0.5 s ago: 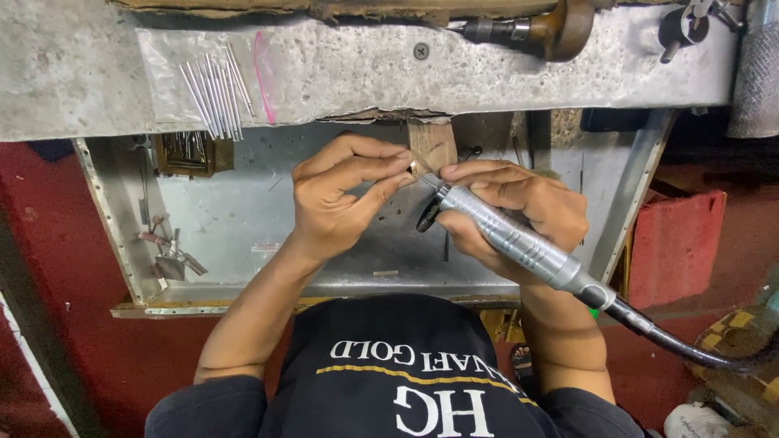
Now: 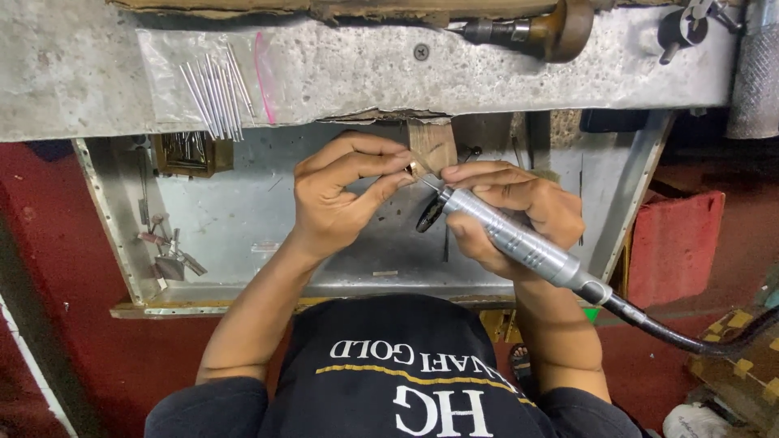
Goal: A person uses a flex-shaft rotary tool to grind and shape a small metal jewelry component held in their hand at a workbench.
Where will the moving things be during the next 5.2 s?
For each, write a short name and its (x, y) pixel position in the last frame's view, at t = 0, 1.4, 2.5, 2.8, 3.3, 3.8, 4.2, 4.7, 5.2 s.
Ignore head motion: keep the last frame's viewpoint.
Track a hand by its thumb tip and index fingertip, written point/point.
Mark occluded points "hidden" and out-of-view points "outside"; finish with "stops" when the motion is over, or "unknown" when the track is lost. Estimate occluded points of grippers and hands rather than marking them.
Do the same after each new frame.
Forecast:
silver flex-shaft rotary handpiece: (516, 240) (517, 242) (519, 241) (517, 242) (526, 244) (546, 251) (487, 195) (487, 215) (460, 232)
small gold ring: (413, 168) (413, 169) (414, 169) (411, 168) (405, 179) (395, 188) (394, 217) (399, 228) (381, 216)
left hand: (408, 173)/(406, 157) (407, 175)/(405, 157) (406, 173)/(407, 161) (408, 174)/(406, 158) (401, 176)/(405, 164) (392, 184)/(397, 173) (398, 212)/(394, 201) (404, 221)/(402, 213) (388, 217)/(376, 204)
right hand: (444, 223)/(470, 196) (446, 222)/(469, 196) (439, 225)/(464, 193) (444, 223)/(465, 195) (458, 221)/(485, 198) (494, 231)/(512, 211) (465, 188)/(456, 188) (472, 215)/(457, 222) (502, 253)/(514, 255)

